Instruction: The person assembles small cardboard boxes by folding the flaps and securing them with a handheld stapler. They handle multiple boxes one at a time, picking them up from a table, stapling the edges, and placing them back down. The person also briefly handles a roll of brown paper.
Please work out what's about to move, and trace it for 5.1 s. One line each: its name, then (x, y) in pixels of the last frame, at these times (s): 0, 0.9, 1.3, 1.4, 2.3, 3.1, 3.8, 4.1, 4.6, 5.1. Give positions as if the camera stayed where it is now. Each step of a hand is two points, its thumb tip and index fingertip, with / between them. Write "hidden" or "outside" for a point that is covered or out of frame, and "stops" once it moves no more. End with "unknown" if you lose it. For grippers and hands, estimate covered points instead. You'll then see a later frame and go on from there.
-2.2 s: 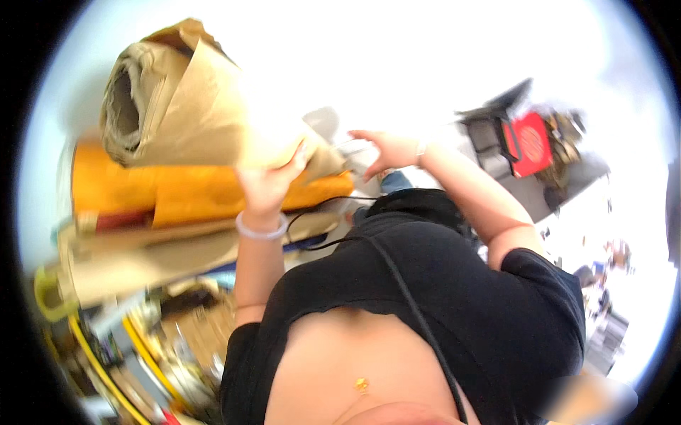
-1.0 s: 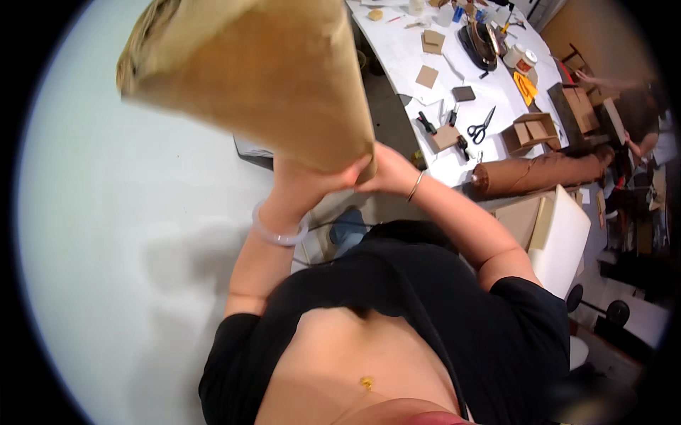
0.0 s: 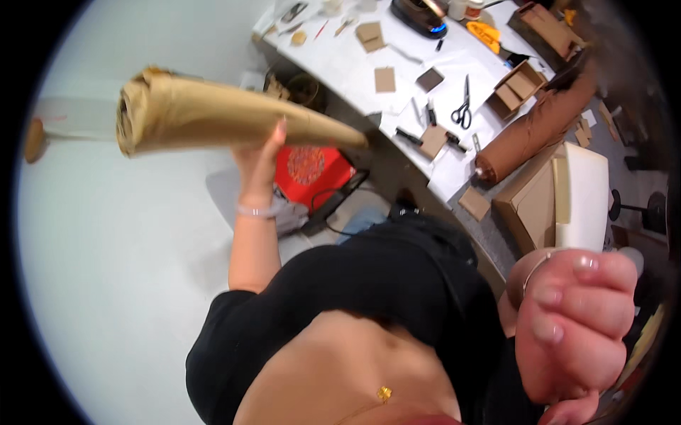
long roll of tan brown paper: (245, 119) (415, 118) (502, 161) (511, 162) (519, 167) (512, 187) (512, 187) (512, 187) (512, 187) (507, 162)
left hand: (284, 124)/(260, 107) (420, 167)/(436, 128) (488, 201)/(512, 162) (497, 202)/(522, 157) (500, 194)/(500, 106) (475, 236)/(488, 230) (527, 340)/(527, 338) (530, 327)/(550, 329) (501, 286)/(516, 279) (486, 209)/(459, 148)
right hand: outside outside outside outside (545, 362)/(563, 372) (532, 379)/(546, 385) (522, 393)/(533, 396) (553, 372)/(562, 372) (568, 331)/(578, 325) (528, 265)/(553, 245)

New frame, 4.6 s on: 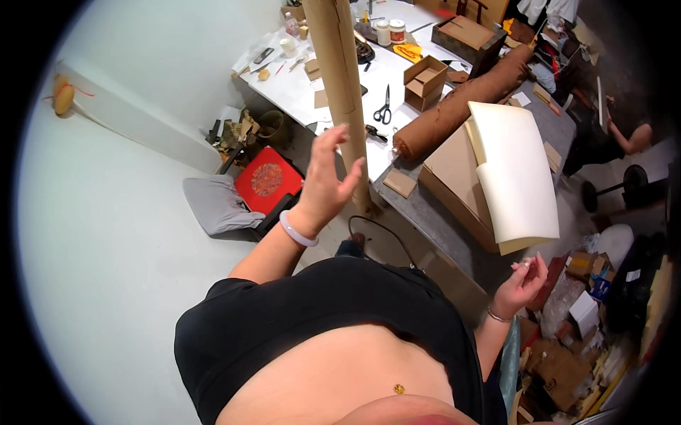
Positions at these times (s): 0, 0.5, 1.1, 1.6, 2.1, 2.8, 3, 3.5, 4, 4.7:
long roll of tan brown paper: (343, 90) (355, 86) (395, 100) (249, 133) (250, 132) (242, 131) (234, 132) (213, 155) (262, 112) (393, 364)
left hand: (358, 162)/(345, 128) (356, 130)/(327, 93) (355, 133)/(364, 115) (335, 124)/(344, 134) (331, 148)/(337, 155) (316, 136)/(324, 141) (292, 140)/(298, 147) (275, 129)/(285, 139) (325, 113)/(328, 128) (387, 150)/(391, 157)
right hand: (527, 266)/(538, 253) (419, 177)/(443, 152) (362, 145)/(362, 116) (302, 166)/(302, 139) (400, 201)/(409, 179) (373, 157)/(377, 143) (371, 139)/(376, 131) (296, 173)/(290, 153) (291, 157)/(298, 136) (406, 344)/(411, 352)

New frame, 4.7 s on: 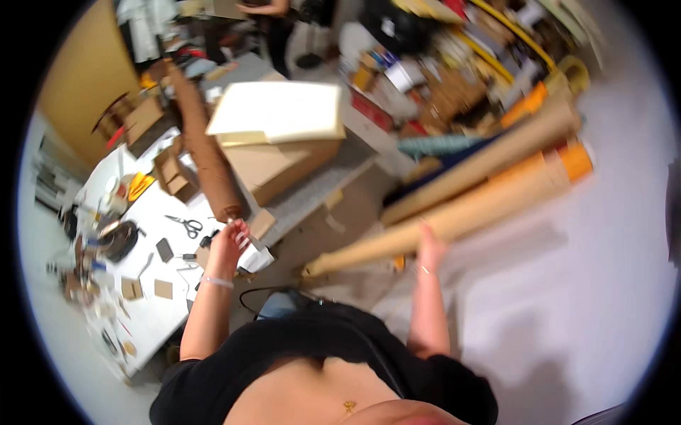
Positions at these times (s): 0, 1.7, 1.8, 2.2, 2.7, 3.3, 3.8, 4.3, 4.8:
long roll of tan brown paper: (447, 223) (324, 215) stops
tan cardboard panel with pencil mark: (204, 256) (204, 256) (204, 256) (214, 263) (193, 268) (178, 271) (174, 261) (166, 242) (185, 273)
black spring clamp with red tips: (210, 243) (210, 243) (210, 243) (210, 243) (204, 252) (224, 246) (216, 244) (220, 238) (220, 238)
black spring clamp with red tips: (203, 284) (203, 284) (203, 284) (203, 284) (192, 287) (173, 287) (171, 277) (181, 268) (182, 246)
black spring clamp with red tips: (189, 260) (189, 260) (189, 260) (189, 260) (183, 262) (166, 267) (161, 270) (158, 263) (174, 263)
left hand: (233, 224)/(240, 222) (182, 297)/(187, 297) (184, 290)/(188, 290) (217, 271)/(218, 273) (201, 271)/(203, 274) (187, 275)/(185, 281) (178, 267)/(182, 269) (168, 249)/(170, 248) (191, 274)/(193, 273)
right hand: (426, 223)/(433, 220) (261, 250)/(264, 251) (248, 253)/(252, 253) (227, 263)/(233, 261) (207, 258)/(206, 249) (228, 250)/(231, 242) (216, 256)/(220, 242) (197, 288)/(207, 283) (195, 249)/(208, 244)

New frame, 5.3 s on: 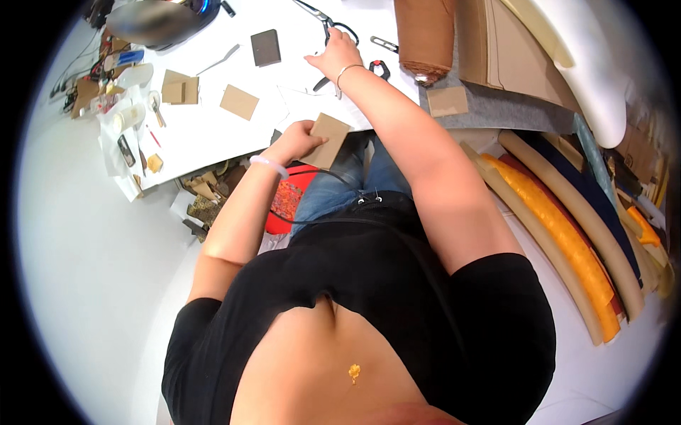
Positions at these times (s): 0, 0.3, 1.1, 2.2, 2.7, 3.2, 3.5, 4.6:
tan cardboard panel with pencil mark: (325, 140) (313, 136) (342, 124) (312, 162) (279, 168) (225, 136) (188, 152) (245, 190)
tan cardboard panel with glue patch: (447, 101) (447, 101) (445, 93) (474, 131) (455, 127) (321, 184) (259, 226) (402, 154)
black spring clamp with red tips: (329, 65) (357, 57) stops
left hand: (326, 138)/(323, 133) (310, 134)/(312, 128) (340, 119)/(342, 103) (309, 165)/(336, 115) (296, 174)/(299, 95) (257, 152)/(227, 64) (236, 167)/(170, 84) (233, 170)/(263, 131)
right hand: (310, 55)/(332, 33) (416, 87)/(427, 92) (449, 86)/(446, 92) (512, 134)/(504, 112) (512, 136)/(516, 102) (367, 143)/(353, 130) (291, 194)/(303, 164) (451, 136)/(512, 63)

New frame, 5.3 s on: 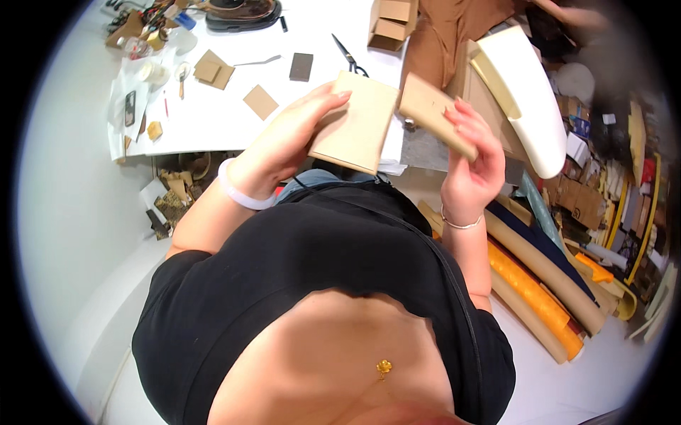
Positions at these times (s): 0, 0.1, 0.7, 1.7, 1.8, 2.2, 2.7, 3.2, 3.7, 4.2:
tan cardboard panel with pencil mark: (355, 122) (352, 127) (367, 104) (343, 110) (344, 110) (330, 91) (330, 92) (339, 93) (334, 96) (330, 100)
tan cardboard panel with glue patch: (436, 115) (419, 120) (373, 127) (357, 112) (357, 113) (459, 102) (445, 117) (451, 120) (449, 116) (441, 117)
left hand: (347, 94)/(362, 91) (343, 90)/(363, 93) (367, 119)/(371, 83) (343, 86)/(367, 77) (344, 88)/(367, 78) (300, 69)/(325, 60) (296, 66)/(320, 59) (311, 66)/(332, 60) (305, 68)/(324, 64) (299, 71)/(324, 67)
right hand: (446, 135)/(458, 128) (433, 149)/(439, 146) (394, 165)/(377, 154) (359, 162)/(368, 83) (359, 161)/(367, 84) (523, 136)/(434, 69) (507, 131)/(420, 84) (506, 134)/(426, 88) (503, 132)/(425, 86) (498, 129)/(414, 88)

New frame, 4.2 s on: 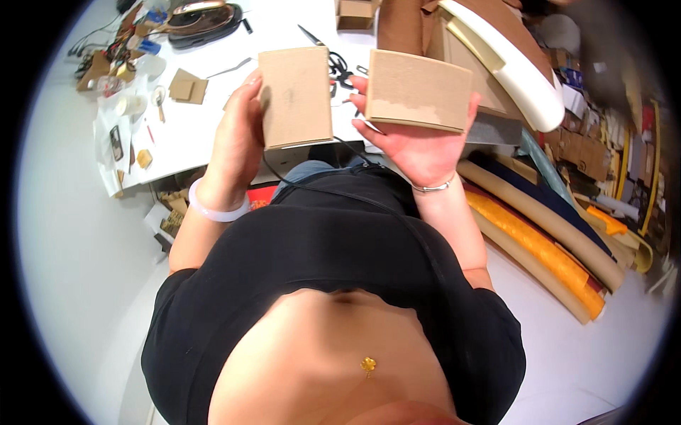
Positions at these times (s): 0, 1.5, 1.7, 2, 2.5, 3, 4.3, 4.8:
tan cardboard panel with pencil mark: (296, 98) (305, 103) (309, 106) (266, 114) (265, 115) (281, 119) (271, 124) (242, 132)
tan cardboard panel with glue patch: (418, 91) (315, 104) (313, 107) (268, 114) (268, 118) (283, 122) (272, 124) (244, 131)
black spring clamp with red tips: (360, 97) (360, 97) (360, 97) (360, 97) (367, 101) (348, 96) (291, 93) (240, 96)
black spring clamp with red tips: hidden hidden hidden (322, 86) (322, 86) (322, 86) (322, 86) (334, 94)
left hand: (256, 77)/(284, 65) (326, 116)/(314, 72) (319, 118)/(310, 78) (270, 114)/(262, 94) (271, 122)/(255, 100) (280, 128)/(275, 95) (272, 127)/(266, 107) (242, 133)/(232, 123)

